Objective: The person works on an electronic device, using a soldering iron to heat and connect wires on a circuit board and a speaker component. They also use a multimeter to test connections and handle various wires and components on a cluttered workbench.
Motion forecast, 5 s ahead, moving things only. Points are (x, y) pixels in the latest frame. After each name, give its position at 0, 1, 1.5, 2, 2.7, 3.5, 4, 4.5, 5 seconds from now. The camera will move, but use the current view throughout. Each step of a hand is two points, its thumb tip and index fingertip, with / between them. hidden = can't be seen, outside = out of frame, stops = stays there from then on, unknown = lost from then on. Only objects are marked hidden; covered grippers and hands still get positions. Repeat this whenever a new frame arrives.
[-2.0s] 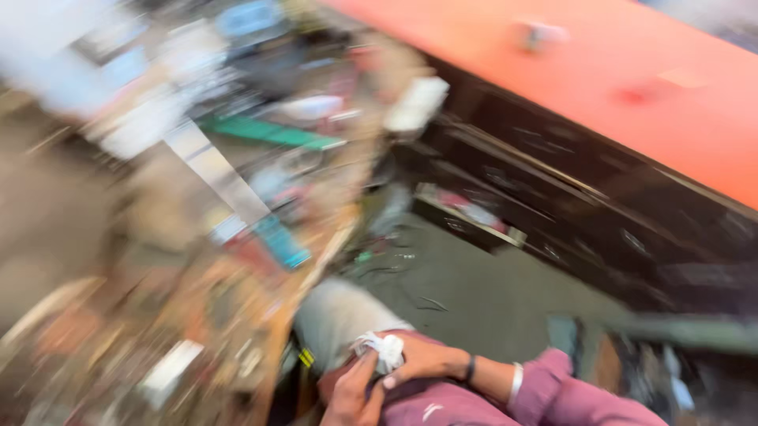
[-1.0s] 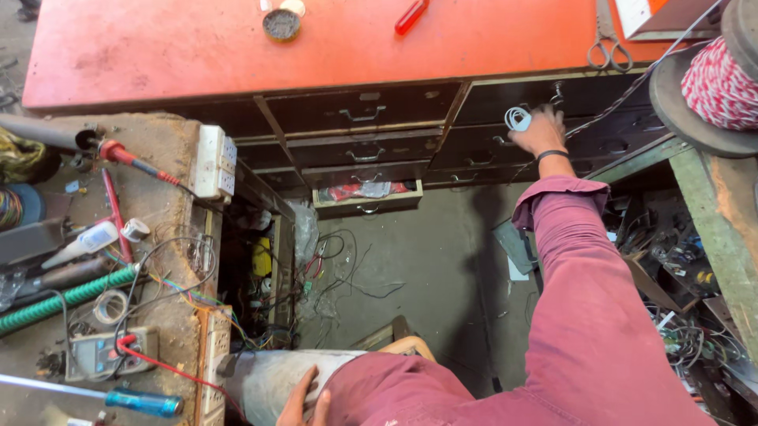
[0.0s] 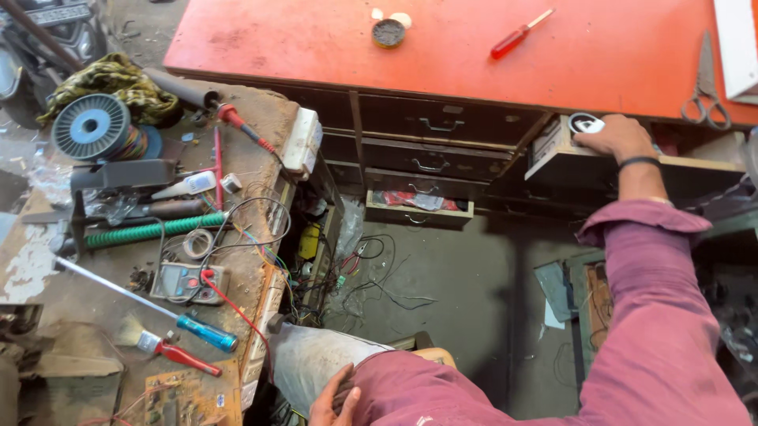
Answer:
red soldering iron: (231, 116) (231, 116) (231, 116) (231, 116) (231, 116) (231, 116) (265, 169) (306, 234) (356, 313)
left hand: (360, 384)/(350, 360) (400, 261)/(398, 251) (409, 264)/(416, 259) (385, 262)/(395, 259) outside outside outside outside outside
right hand: (563, 138)/(591, 128) (423, 292)/(426, 284) unknown

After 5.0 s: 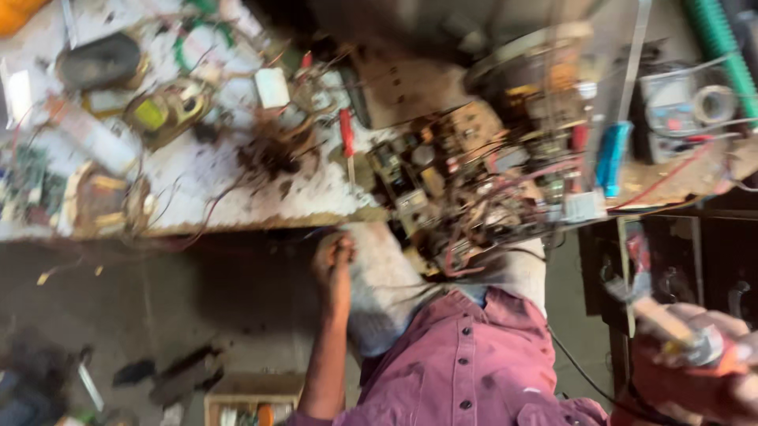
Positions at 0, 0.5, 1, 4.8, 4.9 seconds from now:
red soldering iron: (708, 347) (598, 320) outside hidden hidden
left hand: (345, 240)/(349, 237) (339, 249)/(342, 247) (322, 277)/(310, 251) unknown
right hand: (729, 374)/(684, 335) (648, 336)/(629, 315) outside unknown

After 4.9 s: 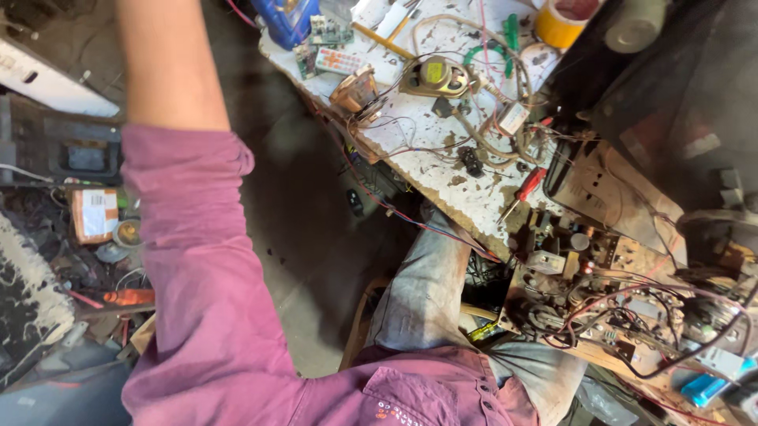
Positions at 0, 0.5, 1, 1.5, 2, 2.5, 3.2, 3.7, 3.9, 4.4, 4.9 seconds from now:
red soldering iron: hidden hidden (580, 406) (490, 315) (479, 307) (475, 303) (476, 299) (478, 299) (477, 296) stops
small oval speaker with yellow label: hidden hidden (434, 217) (453, 204) (451, 181) stops
thin speaker wire: (400, 213) (400, 213) (400, 213) (400, 213) (437, 240) (440, 240) (444, 238) (447, 238) (447, 236) stops
left hand: outside (28, 36)/outside (409, 209)/(443, 219) (425, 204)/(430, 232) (441, 246)/(423, 228) (441, 242)/(434, 233) (444, 243)/(437, 233) (445, 242)/(439, 232) stops
right hand: outside/(712, 414) outside outside/(599, 421) (488, 344)/(502, 331) (478, 332)/(493, 317) (471, 330)/(481, 310) (472, 325)/(481, 305) (474, 326)/(486, 307) (473, 323)/(485, 304) (472, 323)/(486, 305) (472, 317)/(482, 298)

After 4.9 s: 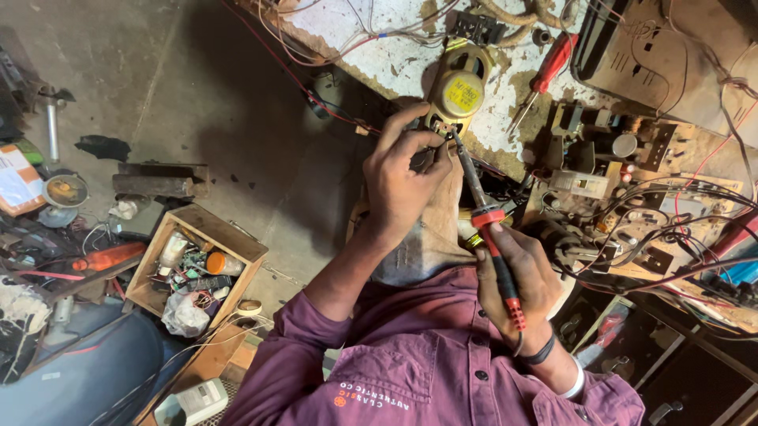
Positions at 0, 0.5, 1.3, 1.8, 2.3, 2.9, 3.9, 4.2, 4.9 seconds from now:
red soldering iron: (487, 218) (491, 209) (485, 211) (484, 209) (484, 210) (480, 209) (545, 279) (544, 274) (494, 214)
right hand: (484, 246)/(496, 226) (489, 240)/(506, 213) (482, 240)/(499, 220) (482, 238)/(496, 219) (482, 238)/(495, 219) (473, 238)/(488, 219) (583, 279)/(544, 274) (578, 274)/(542, 274) (489, 243)/(506, 221)

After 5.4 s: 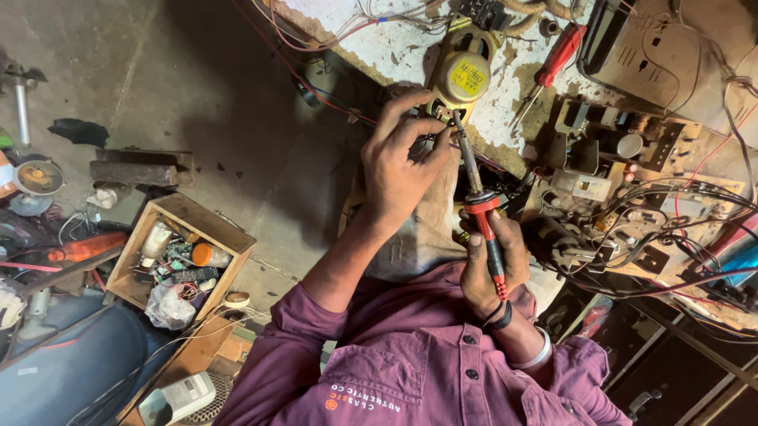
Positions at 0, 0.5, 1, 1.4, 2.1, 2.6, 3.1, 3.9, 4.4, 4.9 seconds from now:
red soldering iron: (481, 204) (477, 202) (482, 203) (486, 206) (475, 202) (473, 203) (484, 212) (556, 318) (626, 393) (737, 372)
thin speaker wire: (447, 128) (445, 127) (441, 127) (414, 119) (425, 123) (424, 122) (419, 121) (402, 141) (404, 125) (312, 88)
left hand: (447, 134)/(436, 126) (446, 134)/(436, 127) (438, 136)/(429, 128) (408, 124)/(408, 113) (428, 127)/(403, 85) (426, 125)/(401, 80) (421, 129)/(394, 85) (386, 148)/(390, 141) (408, 116)/(393, 97) (301, 9)/(294, 1)
right hand: (477, 233)/(492, 213) (471, 231)/(487, 213) (476, 234)/(493, 214) (483, 238)/(497, 216) (471, 233)/(486, 211) (468, 233)/(484, 212) (478, 244)/(495, 223) (550, 354)/(579, 330) (646, 424)/(614, 366) (726, 412)/(728, 388)

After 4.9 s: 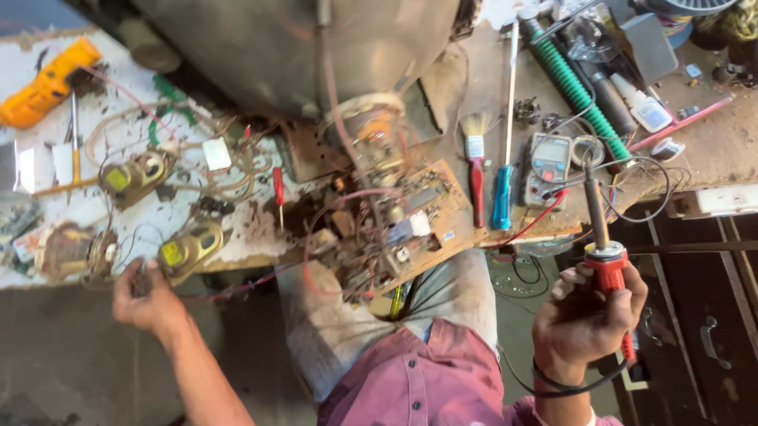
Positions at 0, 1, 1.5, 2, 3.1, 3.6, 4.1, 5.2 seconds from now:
red soldering iron: (605, 258) (667, 163) (714, 238) (725, 292) hidden hidden hidden (663, 294)
thin speaker wire: (189, 296) (319, 332) (397, 353) (424, 346) (480, 279) (450, 275) (393, 311) (519, 203)
opened CRT television: (320, 53) (320, 53) (320, 53) (320, 53) hidden hidden (308, 88) (400, 72)
left hand: (151, 260)/(143, 260) (287, 368)/(298, 365) (392, 360)/(396, 348) (427, 352)/(423, 345) (479, 283)/(479, 276) (448, 275)/(445, 269) (389, 317)/(386, 310) (512, 158)/(504, 152)
right hand: (628, 297)/(618, 276) (690, 187)/(672, 169) (745, 277)/(702, 258) (752, 331)/(710, 310) unknown

